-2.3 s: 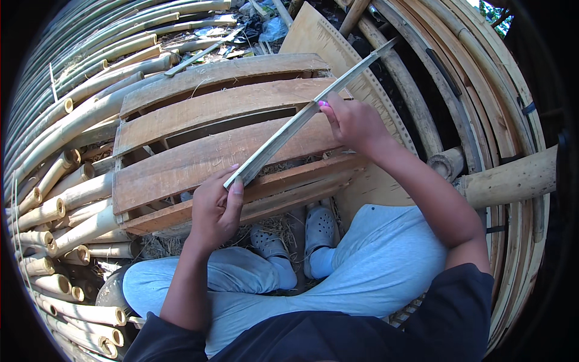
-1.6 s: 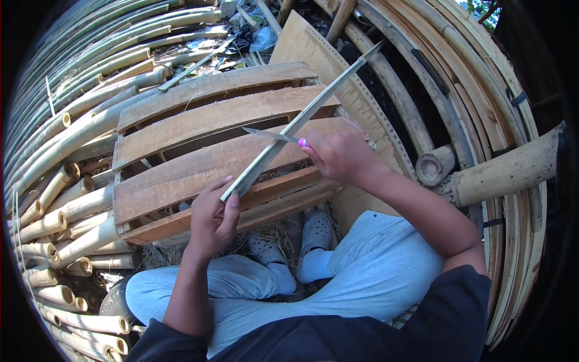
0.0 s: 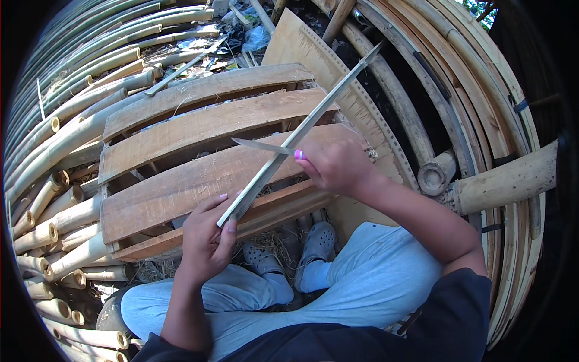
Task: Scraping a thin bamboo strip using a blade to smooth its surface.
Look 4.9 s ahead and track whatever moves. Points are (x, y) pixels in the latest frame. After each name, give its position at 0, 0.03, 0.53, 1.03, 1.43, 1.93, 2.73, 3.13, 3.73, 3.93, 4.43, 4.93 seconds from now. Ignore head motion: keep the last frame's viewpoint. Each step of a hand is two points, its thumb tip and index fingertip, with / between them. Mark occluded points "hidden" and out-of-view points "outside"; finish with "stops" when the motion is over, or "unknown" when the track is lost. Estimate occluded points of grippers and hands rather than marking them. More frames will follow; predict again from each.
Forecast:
knife with pink handle: (293, 153) (302, 135) (316, 112) (313, 120) (340, 96) (286, 171) (288, 159) (290, 170) (289, 168) (288, 183) (309, 137) (289, 162)
left hand: (231, 219)/(235, 198) (231, 218)/(236, 198) (231, 220)/(236, 197) (239, 226)/(249, 198) (242, 227)/(251, 200) (241, 225)/(247, 199) (240, 225)/(250, 196) (242, 224)/(250, 191) (240, 220)/(253, 195) (241, 219)/(245, 195) (239, 220)/(242, 197) (238, 220)/(241, 198)
right hand: (306, 140)/(317, 139) (313, 130)/(324, 131) (315, 127)/(326, 127) (319, 128)/(335, 130) (333, 115)/(346, 121) (295, 174)/(312, 171) (292, 172)/(311, 169) (295, 172)/(314, 170) (296, 174)/(313, 171) (293, 187)/(310, 183) (301, 155)/(314, 152) (297, 162)/(312, 162)

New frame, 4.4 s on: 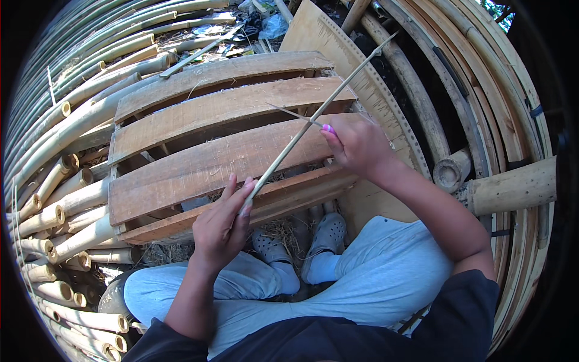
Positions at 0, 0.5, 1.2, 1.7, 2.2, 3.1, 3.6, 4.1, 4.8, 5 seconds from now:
knife with pink handle: (321, 126) (301, 151) (317, 118) (346, 94) (363, 84) (349, 90) (300, 149) (287, 166) (302, 142) (343, 94)
right hand: (313, 144)/(327, 142) (309, 151)/(323, 151) (320, 128)/(337, 130) (338, 106)/(349, 109) (357, 93)/(367, 99) (343, 104)/(354, 112) (310, 149)/(326, 147) (302, 163)/(312, 159) (313, 143)/(324, 139) (333, 117)/(344, 117)

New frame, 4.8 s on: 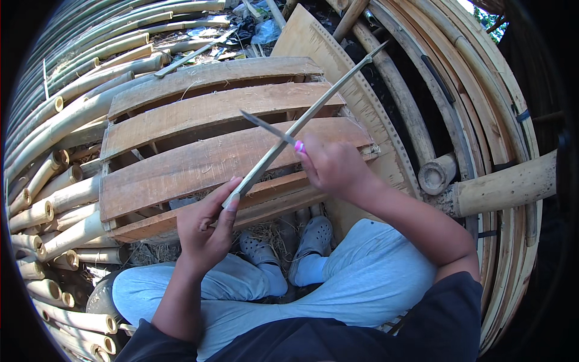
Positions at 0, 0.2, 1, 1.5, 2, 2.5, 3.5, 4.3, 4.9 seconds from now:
thin bamboo strip: (299, 125) (302, 123) (303, 124) (304, 129) (307, 130) (304, 132) (310, 131) (309, 133) (297, 128)
knife with pink handle: (294, 143) (336, 97) (353, 90) (316, 111) (290, 153) (291, 156) (287, 174) (312, 125) (303, 141)
left hand: (235, 199)/(236, 178) (234, 198)/(235, 177) (236, 199)/(238, 177) (244, 213)/(248, 187) (246, 214)/(251, 193) (245, 211)/(249, 189) (249, 214)/(253, 194) (247, 213)/(251, 192) (236, 203)/(240, 183)
right hand: (306, 144)/(316, 141) (326, 119)/(336, 120) (347, 100)/(354, 104) (322, 124)/(332, 127) (308, 148)/(323, 147) (298, 161)/(313, 159) (297, 171)/(317, 169) (316, 134)/(328, 139) (299, 153)/(317, 151)

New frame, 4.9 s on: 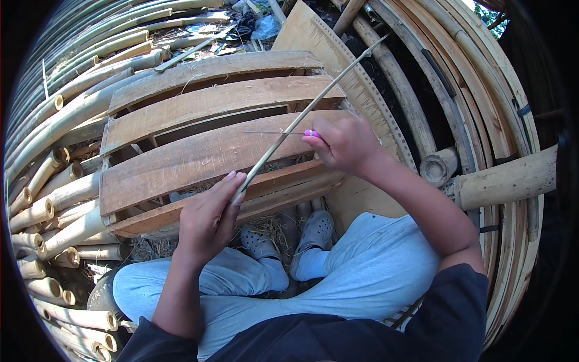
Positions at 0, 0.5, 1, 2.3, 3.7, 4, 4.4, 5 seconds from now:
knife with pink handle: (304, 133) (293, 135) (312, 117) (321, 109) (284, 166) (299, 146) (294, 140) (302, 132)
left hand: (238, 195)/(241, 174) (244, 199)/(248, 176) (249, 201)/(253, 179) (235, 195)/(238, 173) (245, 198)/(254, 169) (242, 195)/(249, 178) (238, 195)/(244, 180) (239, 194)/(244, 179)
right hand: (300, 146)/(318, 143) (298, 146)/(311, 144) (310, 136)/(325, 135) (316, 119)/(329, 121) (295, 172)/(304, 160) (297, 160)/(310, 158) (300, 144)/(316, 143) (297, 144)/(313, 143)

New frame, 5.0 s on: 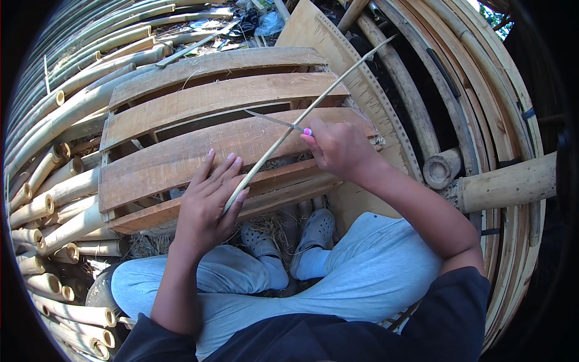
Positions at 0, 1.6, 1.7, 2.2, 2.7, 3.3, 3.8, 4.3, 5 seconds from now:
knife with pink handle: (302, 129) (305, 123) (359, 76) (369, 76) (357, 80) (327, 85) (323, 95) (346, 74) (376, 65)
right hand: (297, 141)/(313, 141) (320, 112)/(333, 118) (355, 82)/(363, 90) (371, 79)/(377, 89) (358, 87)/(363, 94) (336, 96)/(341, 95) (332, 101)/(338, 97) (350, 80)/(358, 82) (367, 67)/(374, 56)

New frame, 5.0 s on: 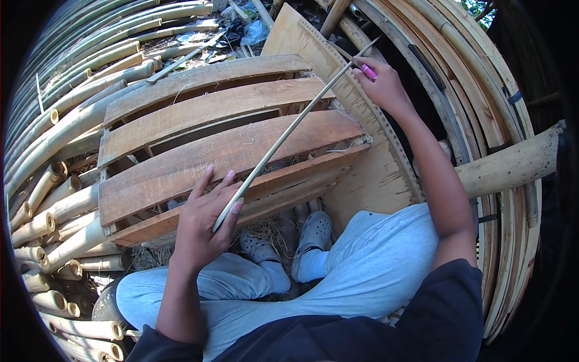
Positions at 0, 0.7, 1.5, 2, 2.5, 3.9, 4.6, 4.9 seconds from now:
thin bamboo strip: (289, 130) (291, 130) (284, 136) (272, 139) (278, 141) (286, 140) (294, 137) (300, 137)
knife with pink handle: (361, 66) (358, 78) (385, 68) (388, 65) (388, 44) (284, 153) (296, 131) (339, 95)
left hand: (239, 202)/(242, 189) (236, 201)/(240, 191) (217, 205)/(222, 195) (205, 204)/(211, 198) (216, 204)/(224, 200) (230, 205)/(232, 207) (232, 207)/(236, 203) (235, 204)/(245, 205)
right hand: (352, 69)/(358, 58) (361, 83)/(363, 87) (379, 72)/(382, 76) (378, 73)/(380, 80) (380, 40)/(364, 44) (289, 159)/(302, 154) (305, 140)/(316, 142) (343, 106)/(351, 109)

